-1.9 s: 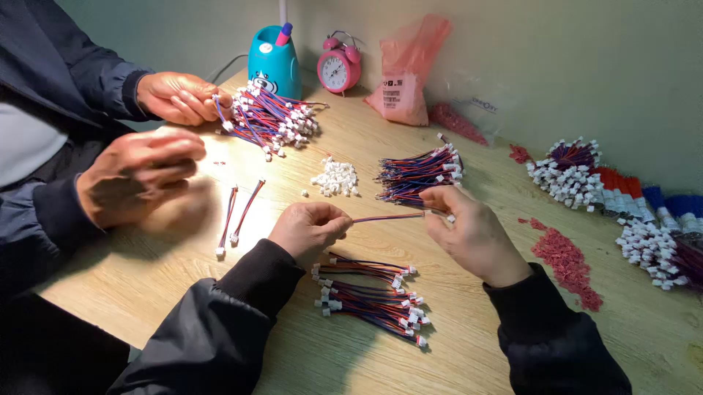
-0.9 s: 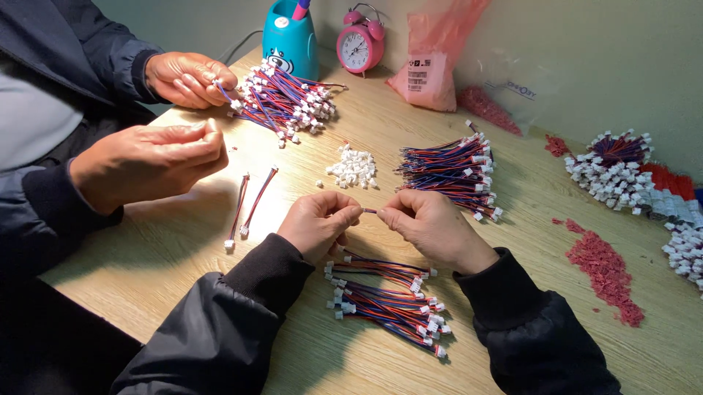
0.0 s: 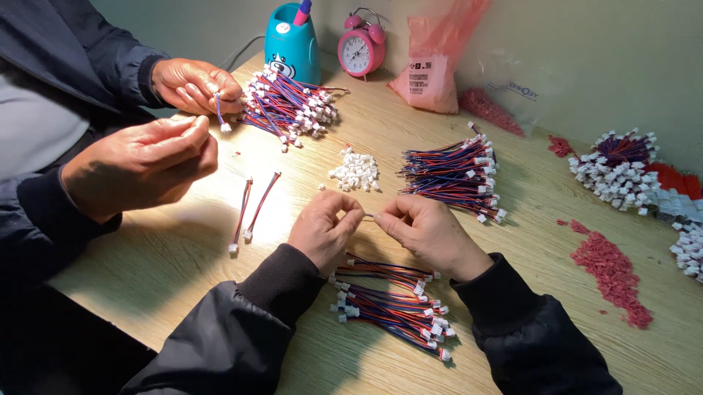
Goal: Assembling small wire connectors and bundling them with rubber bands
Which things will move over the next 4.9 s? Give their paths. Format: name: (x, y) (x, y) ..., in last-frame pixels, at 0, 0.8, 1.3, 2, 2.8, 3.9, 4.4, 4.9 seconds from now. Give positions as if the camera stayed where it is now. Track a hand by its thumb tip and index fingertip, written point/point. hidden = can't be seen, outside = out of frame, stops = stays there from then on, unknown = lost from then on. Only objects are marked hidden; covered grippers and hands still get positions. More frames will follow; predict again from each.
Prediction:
short red and blue wire with white plug: (372, 216) (384, 221) (382, 222) (379, 224) (376, 227) (374, 233) (377, 227) (391, 217)
small white connector housing: hidden hidden (355, 204) (366, 213) (361, 214) (365, 222) (368, 216) (360, 213)
left hand: (357, 208)/(358, 213) (319, 187)/(319, 186) (355, 207)/(354, 200) (365, 216)/(365, 213) (355, 209)/(360, 210) (363, 215)/(365, 215) (365, 209)/(367, 211) (358, 207)/(361, 206)

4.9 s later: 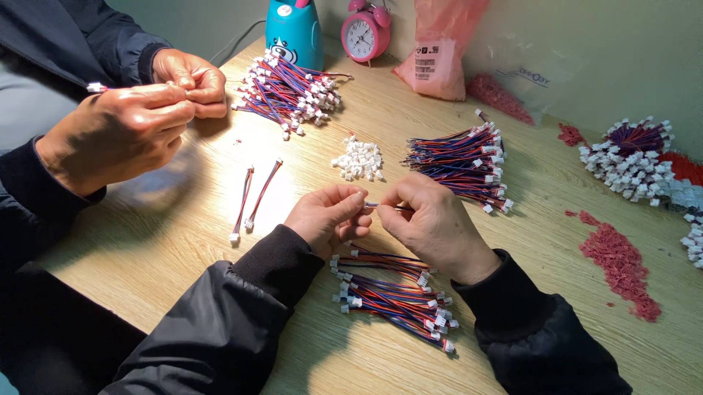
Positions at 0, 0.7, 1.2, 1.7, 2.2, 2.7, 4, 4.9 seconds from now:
short red and blue wire with white plug: (395, 207) (391, 208) (371, 207) (388, 243) stops
short red and blue wire with white plug: hidden hidden hidden hidden hidden (424, 202) (375, 205) (373, 205)
small white connector housing: (364, 203) (364, 204) (358, 204) hidden hidden hidden (348, 244) (348, 244)
left hand: (362, 197)/(365, 197) (362, 196)/(359, 191) (364, 202)/(359, 192) (367, 218)/(368, 214) (375, 230)/(377, 224) (372, 203)/(369, 168) (370, 208)/(369, 207) (361, 198)/(363, 197)
right hand: (378, 209)/(383, 211) (378, 208)/(382, 213) (391, 206)/(391, 201) (492, 193)/(499, 184) (488, 197)/(491, 190) (467, 192)/(471, 174) (380, 205)/(382, 213) (378, 206)/(374, 206)

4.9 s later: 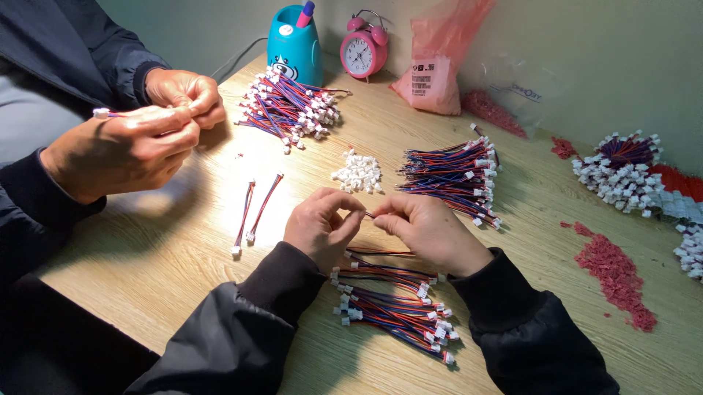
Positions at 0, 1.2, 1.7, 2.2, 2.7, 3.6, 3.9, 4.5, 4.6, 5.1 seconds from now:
short red and blue wire with white plug: (371, 216) (410, 207) (407, 210) (404, 212) (391, 223) (382, 225) stops
left hand: (359, 209)/(361, 208) (375, 192)/(376, 189) (368, 193)/(367, 187) (367, 197)/(359, 197) (365, 219)/(365, 203) (373, 217)/(371, 215) (373, 216)/(370, 211) (364, 212)/(365, 202) stops
right hand: (376, 216)/(372, 216) (410, 203)/(409, 203) (409, 206)/(408, 206) (405, 208)/(405, 209) (394, 220)/(395, 222) (381, 222)/(382, 223) (384, 216)/(383, 221) (385, 219)/(388, 221) stops

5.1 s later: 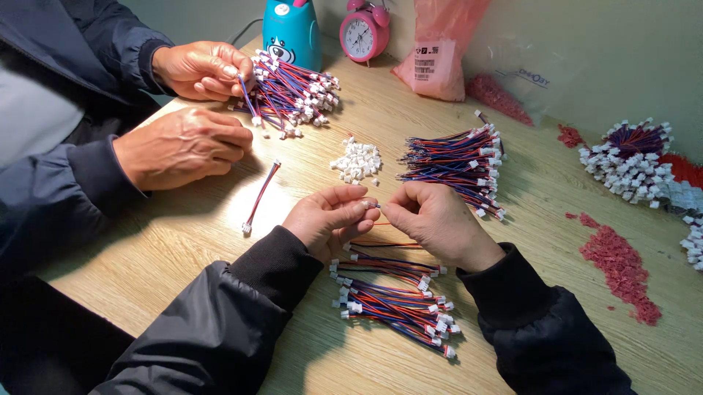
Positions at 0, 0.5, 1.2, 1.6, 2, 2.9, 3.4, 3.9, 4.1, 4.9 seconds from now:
left hand: (364, 207)/(365, 194) (367, 209)/(366, 198) (376, 209)/(372, 208) (371, 209)/(370, 203) (361, 206)/(361, 194) (367, 209)/(367, 195) (367, 211)/(366, 195) (357, 200)/(358, 187) stops

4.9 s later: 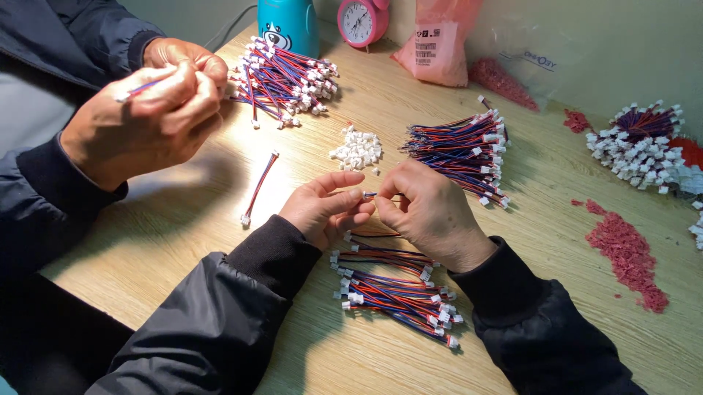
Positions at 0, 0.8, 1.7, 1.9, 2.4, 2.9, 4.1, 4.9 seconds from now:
short red and blue wire with white plug: (390, 197) (390, 239) (390, 239) (390, 239) hidden hidden hidden hidden
short red and blue wire with white plug: hidden hidden hidden hidden (442, 187) (428, 194) (376, 187) (405, 188)
small white connector housing: (362, 194) (347, 235) hidden hidden hidden hidden hidden hidden
left hand: (359, 193)/(360, 180) (344, 211)/(350, 200) (351, 206)/(354, 196) (350, 206)/(353, 197) (396, 196)/(400, 162) (393, 198)/(394, 196) (361, 189)/(360, 184) (373, 169)/(370, 161)
right hand: (379, 197)/(385, 204) (505, 199)/(505, 194) (493, 208)/(497, 196) (492, 208)/(492, 198) (478, 204)/(479, 179) (440, 203)/(439, 184) (385, 190)/(382, 194) (408, 185)/(406, 186)

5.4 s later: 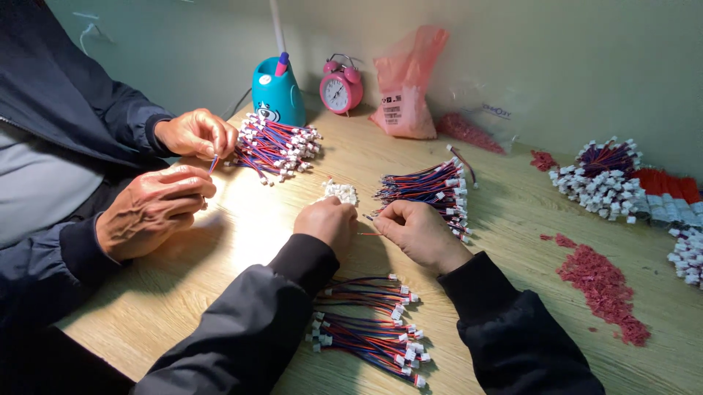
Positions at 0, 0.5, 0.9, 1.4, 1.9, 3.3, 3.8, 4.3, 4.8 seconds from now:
short red and blue wire with white plug: (376, 226) (365, 237) stops
left hand: (355, 221)/(351, 218) (346, 222)/(346, 218) (343, 226)/(349, 224) (342, 229)/(349, 225) (343, 230)/(351, 225) (344, 230)/(349, 223) (352, 231)/(351, 231) (351, 231)/(351, 228) (344, 229)/(350, 224)
right hand: (378, 225)/(378, 225) (361, 235)/(364, 235) stops

